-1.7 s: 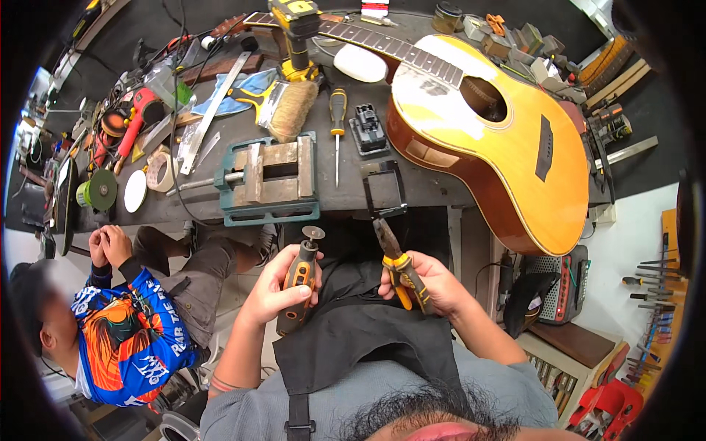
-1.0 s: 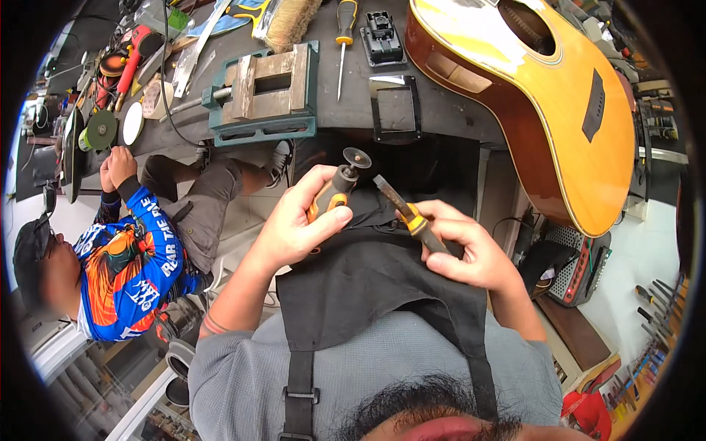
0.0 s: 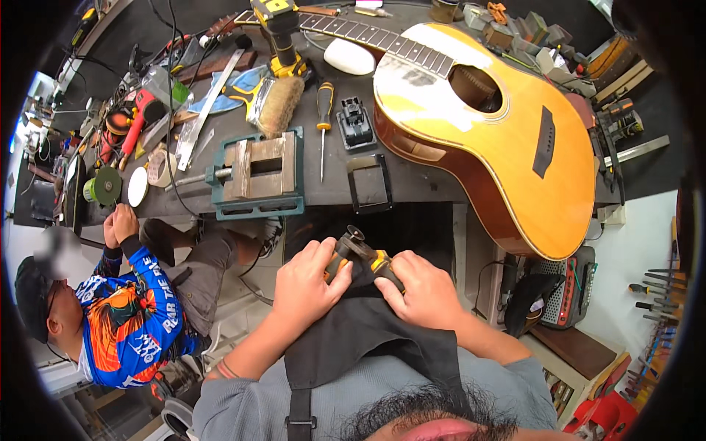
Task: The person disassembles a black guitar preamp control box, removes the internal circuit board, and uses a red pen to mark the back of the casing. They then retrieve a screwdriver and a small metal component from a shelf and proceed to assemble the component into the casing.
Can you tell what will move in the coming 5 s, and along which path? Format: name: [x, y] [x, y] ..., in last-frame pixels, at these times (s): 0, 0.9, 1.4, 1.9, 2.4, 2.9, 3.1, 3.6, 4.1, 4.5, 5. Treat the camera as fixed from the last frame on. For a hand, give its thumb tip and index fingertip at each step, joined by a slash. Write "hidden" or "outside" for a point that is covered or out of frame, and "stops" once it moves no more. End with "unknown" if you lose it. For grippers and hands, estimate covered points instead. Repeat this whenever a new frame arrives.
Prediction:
grey and orange rotary tool: [334, 265] [301, 342] [277, 308] [322, 293] [342, 292] [344, 281] [330, 260] [312, 227] hidden hidden hidden
yellow-handled pliers: [378, 262] [363, 281] [250, 102] [254, 100] [254, 100] [254, 100] [254, 100] [254, 100] [254, 100] hidden hidden
small cutting disc on a shank: [355, 233] [345, 318] [296, 253] hidden hidden hidden [440, 290] hidden hidden hidden hidden
clear plastic parts drawer: hidden hidden hidden hidden hidden hidden [562, 390] [557, 397] [537, 408] [536, 412] [549, 401]
left hand: [348, 269]/[335, 247] [296, 330]/[330, 348] [280, 298]/[304, 282] [339, 306]/[333, 285] [357, 303]/[348, 286] [348, 294]/[347, 273] [338, 270]/[333, 260] [325, 237]/[318, 215] [323, 230]/[316, 209] [322, 225]/[315, 208] [307, 221]/[305, 214]
right hand: [380, 285]/[396, 272] [374, 281]/[377, 271] [267, 124]/[280, 106] [347, 278]/[358, 269] [374, 291]/[374, 279] [399, 278]/[406, 273] [440, 300]/[443, 299] [550, 397]/[553, 394] [537, 404]/[539, 401] [524, 420]/[527, 418] [540, 407]/[542, 401]

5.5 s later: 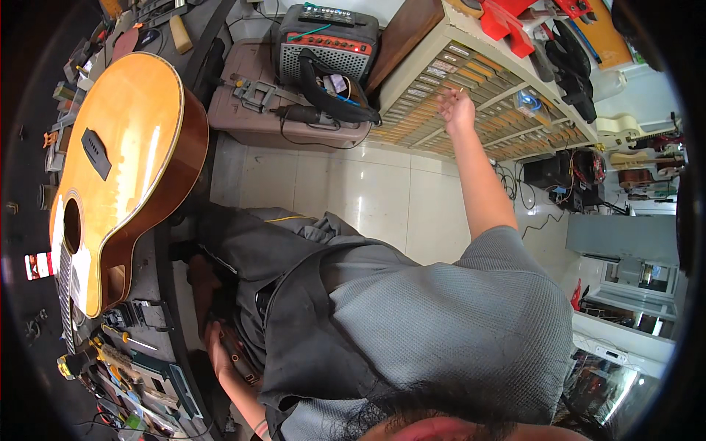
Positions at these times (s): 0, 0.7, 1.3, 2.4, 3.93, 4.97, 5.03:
small cutting disc on a shank: [460, 92] [460, 87] [466, 106] hidden hidden hidden hidden
clear plastic drawer of rotary bits: [450, 86] [451, 83] [454, 94] [460, 116] [457, 135] stops
right hand: [457, 90]/[450, 89] [457, 87]/[452, 86] [466, 105]/[461, 105] [435, 138]/[437, 124] [449, 98]/[444, 96] [449, 98]/[448, 82] [450, 101]/[449, 85]

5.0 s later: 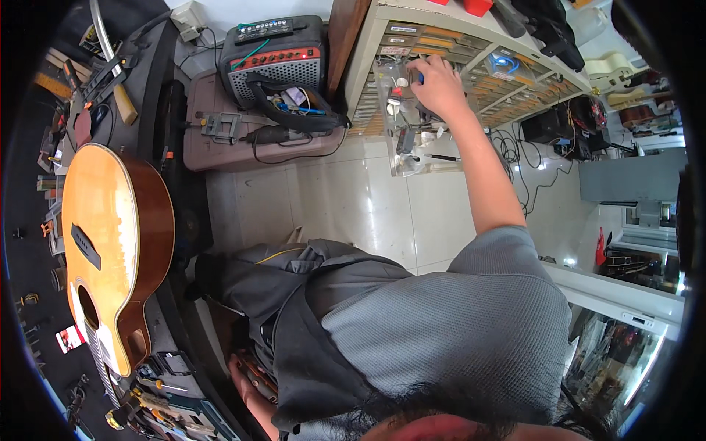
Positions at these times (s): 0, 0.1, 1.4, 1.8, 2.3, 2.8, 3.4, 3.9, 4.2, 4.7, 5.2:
grey and orange rotary tool: [256, 373] [255, 372] [255, 372] [254, 373] [246, 365] [242, 360] [260, 381] [277, 394] [262, 379] [237, 349] [251, 350]
thin metal rotary bit: hidden hidden hidden hidden hidden hidden hidden [253, 382] [243, 361] [240, 343] [237, 326]
dark grey sandpaper sheet: hidden hidden hidden hidden [461, 158] [439, 85] [449, 255] hidden hidden hidden hidden
left hand: [230, 354]/[241, 352] [229, 353]/[240, 351] [229, 352]/[239, 350] [230, 352]/[241, 349] [223, 341]/[233, 339] [220, 332]/[232, 332] [254, 367]/[254, 363] [282, 388]/[275, 378] [266, 373]/[261, 363] [241, 343]/[244, 341] [251, 345]/[260, 346]
right hand: [416, 83]/[412, 65] [418, 86]/[414, 67] [417, 85]/[417, 73] [421, 124]/[413, 119] [423, 101]/[423, 98] [438, 122]/[440, 119] [230, 284]/[223, 280] [244, 377]/[245, 374] [236, 356]/[236, 354] [225, 323]/[221, 323] [236, 323]/[234, 326]

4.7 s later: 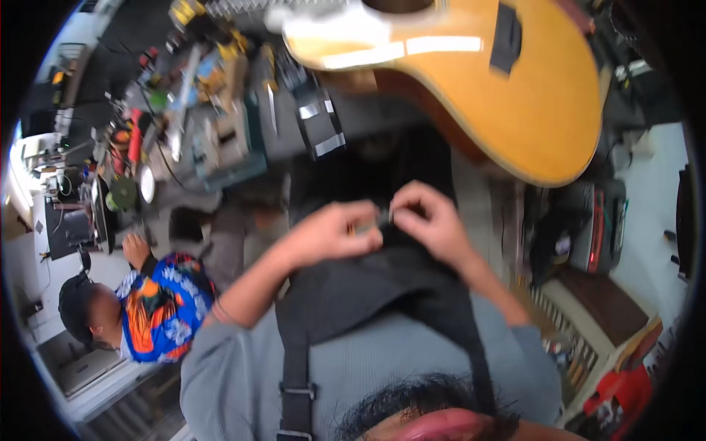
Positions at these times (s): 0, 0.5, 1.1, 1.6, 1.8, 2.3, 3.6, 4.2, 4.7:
grey and orange rotary tool: [362, 226] [363, 244] [324, 251] [306, 240] [304, 241] [338, 261] [288, 238] [228, 269] [252, 261]
yellow-handled pliers: [203, 89] [203, 89] [203, 89] [203, 89] [203, 89] [203, 89] [203, 89] [179, 83] [336, 210]
thin metal rotary bit: [376, 238] [395, 231] hidden hidden hidden hidden [299, 208] [202, 215] [258, 200]
left hand: [378, 241]/[369, 229] [378, 254]/[366, 250] [334, 262]/[326, 248] [316, 250]/[311, 238] [316, 250]/[310, 238] [347, 274]/[339, 255] [300, 240]/[301, 226] [210, 243]/[228, 226] [246, 236]/[277, 227]
right hand: [396, 216]/[394, 209] [399, 231]/[393, 226] [343, 232]/[353, 234] [324, 234]/[321, 223] [323, 234]/[321, 223] [359, 255]/[365, 251] [217, 121]/[211, 105] [180, 92]/[201, 79] [341, 230]/[350, 224]

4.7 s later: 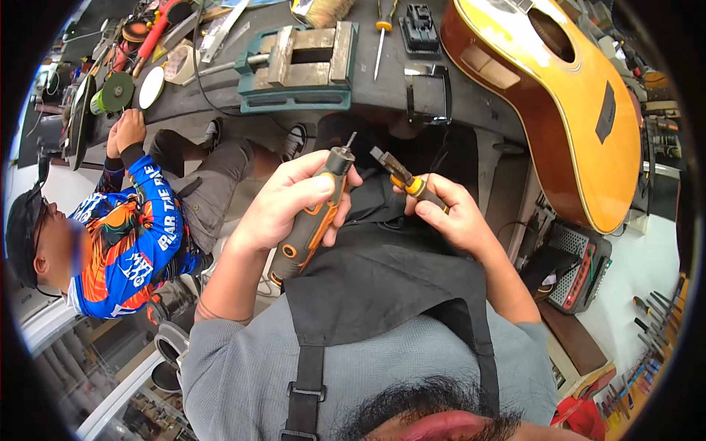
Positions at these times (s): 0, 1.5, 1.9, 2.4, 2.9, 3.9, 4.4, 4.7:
grey and orange rotary tool: [312, 216] [342, 177] [313, 182] [313, 188] [323, 174] [318, 165] [303, 158] [305, 152]
yellow-handled pliers: [413, 184] [390, 172] [421, 180] [634, 215] hidden hidden hidden hidden
thin metal rotary bit: [351, 140] [371, 146] [330, 122] [338, 133] [342, 146] [333, 142] [305, 147] [301, 147]
left hand: [330, 181]/[351, 182] [357, 181]/[353, 156] [322, 164]/[342, 150] [331, 185]/[330, 145] [328, 186]/[332, 145] [331, 173]/[325, 143] [319, 162]/[314, 136] [327, 153]/[317, 130]
right hand: [415, 208]/[418, 204] [388, 195]/[402, 184] [420, 205]/[435, 196] [637, 209]/[633, 216] [623, 185]/[631, 193] [633, 170]/[636, 175] [515, 168]/[517, 151] [416, 120]/[436, 95]

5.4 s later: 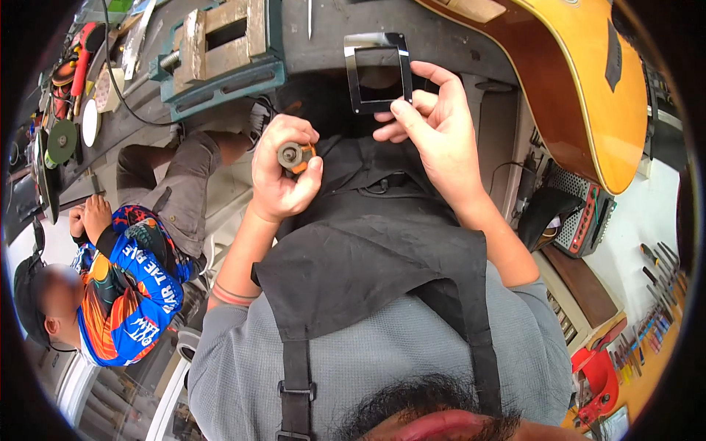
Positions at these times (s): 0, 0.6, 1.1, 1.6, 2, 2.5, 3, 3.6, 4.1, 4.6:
grey and orange rotary tool: [295, 157] [300, 148] [272, 164] [290, 175] [292, 185] [283, 191] [298, 196] [303, 197] [331, 217] [332, 217]
thin metal rotary bit: [289, 153] [298, 144] [260, 164] [282, 175] [285, 186] [280, 192] [296, 196] [300, 198] [330, 218] [328, 219]
black plastic bezel frame: [378, 73] [366, 91] [354, 124] [361, 140] [358, 139] [346, 148] [347, 141] [338, 166] [384, 153] [416, 125]
left hand: [317, 157]/[306, 136] [327, 134]/[317, 133] [300, 149]/[297, 147] [326, 157]/[321, 158] [324, 169]/[319, 169] [318, 173]/[308, 175] [332, 179]/[324, 179] [333, 181]/[332, 169] [358, 196]/[368, 180] [362, 196]/[364, 191]
right hand: [398, 102]/[411, 68] [392, 122]/[386, 78] [383, 162]/[382, 95] [395, 185]/[399, 101] [392, 183]/[402, 98] [371, 172]/[376, 96] [389, 174]/[382, 119] [384, 207]/[406, 195] [443, 185]/[463, 177] [456, 180]/[450, 173]

